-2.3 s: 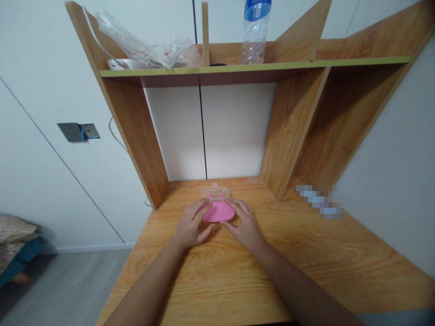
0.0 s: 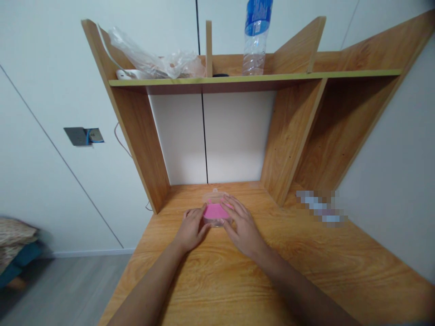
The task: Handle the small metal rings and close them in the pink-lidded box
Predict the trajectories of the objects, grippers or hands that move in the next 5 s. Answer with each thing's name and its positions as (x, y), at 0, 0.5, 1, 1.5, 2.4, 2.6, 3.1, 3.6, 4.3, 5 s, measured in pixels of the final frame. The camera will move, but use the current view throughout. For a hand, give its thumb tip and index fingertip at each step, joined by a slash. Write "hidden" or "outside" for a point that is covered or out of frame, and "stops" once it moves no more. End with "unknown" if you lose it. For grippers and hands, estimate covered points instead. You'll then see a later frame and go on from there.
small metal ring: (184, 228) (184, 228) (184, 228) hidden hidden hidden hidden (217, 222) stops
left hand: (209, 224)/(208, 205) (210, 224)/(205, 202) (182, 214)/(186, 208) (186, 222)/(186, 224) (193, 217)/(196, 217) (191, 212)/(193, 212) (214, 227)/(218, 225) (215, 227)/(219, 226) (214, 227)/(221, 222) (216, 227)/(219, 222)

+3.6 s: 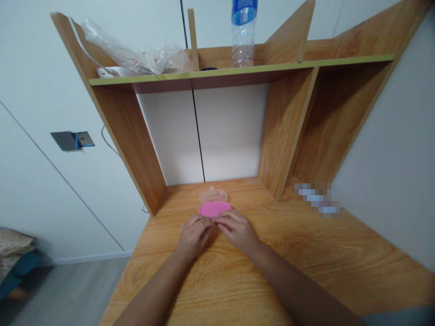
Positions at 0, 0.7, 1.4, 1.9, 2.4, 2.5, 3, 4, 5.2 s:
small metal ring: (214, 221) (215, 222) (215, 223) (215, 223) (214, 221) (214, 221) (215, 219) (227, 213) hidden
left hand: (211, 227)/(215, 225) (211, 226)/(217, 221) (213, 226)/(216, 221) (212, 226)/(214, 224) (211, 226)/(213, 224) (211, 225)/(213, 224) (210, 225)/(213, 222) (205, 219)/(206, 210) (211, 225)/(214, 214)
right hand: (219, 224)/(214, 223) (217, 224)/(214, 221) (216, 226)/(215, 222) (218, 226)/(213, 223) (218, 226)/(212, 225) (218, 225)/(212, 224) (220, 221)/(216, 220) (225, 213)/(227, 214) (217, 225)/(212, 223)

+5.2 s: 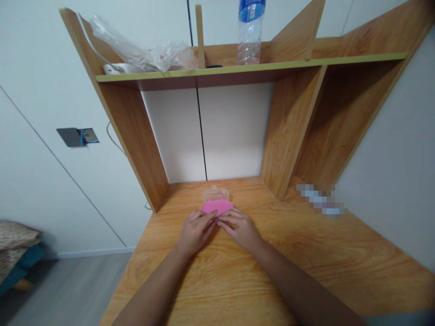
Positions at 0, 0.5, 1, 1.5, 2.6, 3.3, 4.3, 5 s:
small metal ring: hidden (217, 220) (216, 222) (215, 223) (216, 219) (228, 206) stops
left hand: (213, 223)/(216, 212) (214, 223)/(216, 221) (213, 225)/(213, 224) (212, 226)/(214, 226) (213, 223)/(215, 221) (206, 218)/(211, 212) (207, 219)/(211, 217) (192, 217)/(192, 215)
right hand: (219, 223)/(215, 221) (219, 223)/(216, 222) (218, 227)/(211, 224) (218, 226)/(213, 225) (219, 222)/(215, 219) (229, 207)/(228, 206) (229, 204)/(229, 202) (237, 205)/(234, 203)

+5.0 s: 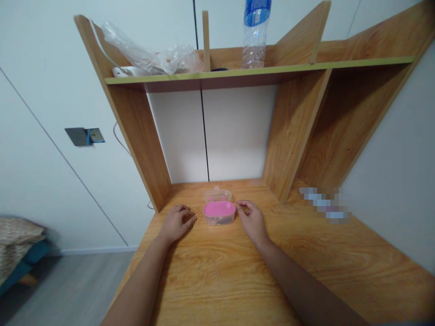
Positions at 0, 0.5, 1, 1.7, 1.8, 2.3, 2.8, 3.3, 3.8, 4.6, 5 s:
small metal ring: hidden hidden hidden hidden hidden (204, 215) (215, 228) (215, 229) (217, 230) stops
left hand: (194, 218)/(194, 216) (193, 215)/(193, 217) (188, 221)/(191, 221) (190, 222)/(191, 222) (190, 221)/(191, 222) (204, 215)/(199, 216) (217, 228)/(210, 229) (217, 229)/(208, 228) (216, 235)/(213, 227) stops
right hand: (239, 206)/(237, 204) (239, 207)/(237, 204) (239, 207)/(237, 204) (240, 207)/(237, 205) (240, 207)/(237, 205) (228, 220)/(223, 217) (218, 231)/(214, 228) (218, 232)/(213, 229) (221, 234)/(216, 231) (218, 236)/(215, 231) (219, 236)/(216, 233)

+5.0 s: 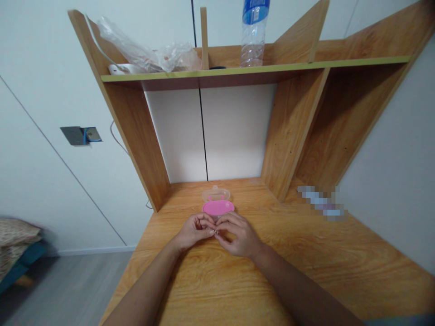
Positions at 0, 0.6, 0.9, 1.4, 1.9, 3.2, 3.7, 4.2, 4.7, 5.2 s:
small metal ring: (216, 232) (216, 230) (214, 229) (214, 230) (215, 228) (217, 222) (217, 223) (222, 219) (218, 221) (218, 221)
left hand: (215, 234)/(213, 227) (215, 234)/(211, 227) (214, 233)/(213, 225) (215, 232)/(214, 232) (214, 229)/(211, 230) (214, 228)/(215, 225) (213, 228)/(211, 227) (206, 217)/(208, 210) (213, 225)/(217, 213) (218, 224)/(216, 213)
right hand: (218, 235)/(215, 232) (218, 233)/(214, 230) (217, 232)/(214, 230) (218, 233)/(215, 233) (220, 231)/(217, 229) (220, 223)/(218, 222) (219, 228)/(222, 226) (225, 221)/(223, 218) (219, 225)/(220, 223) (221, 223)/(221, 220)

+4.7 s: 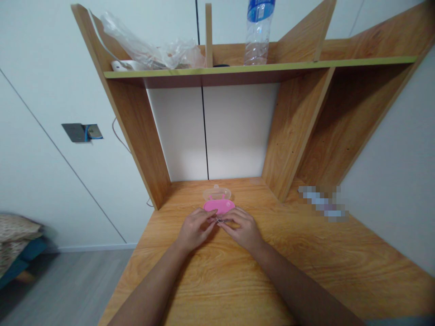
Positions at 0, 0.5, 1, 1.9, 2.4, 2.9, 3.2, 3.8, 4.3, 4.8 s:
small metal ring: (219, 220) (219, 220) (219, 223) (218, 222) (218, 223) (219, 219) (226, 210) stops
left hand: (214, 223)/(218, 212) (219, 223)/(217, 212) (218, 227)/(216, 216) (218, 223)/(219, 216) (218, 223)/(218, 229) (215, 221)/(216, 232) (204, 218)/(201, 228) (194, 210)/(192, 221) (187, 217)/(194, 213) (195, 215)/(195, 217)
right hand: (220, 224)/(221, 222) (222, 222)/(222, 219) (221, 224)/(216, 222) (221, 224)/(217, 221) (220, 226)/(217, 222) (224, 223)/(223, 222) (229, 212)/(228, 210) (229, 209)/(230, 207) (240, 206)/(238, 204) (240, 207)/(238, 204)

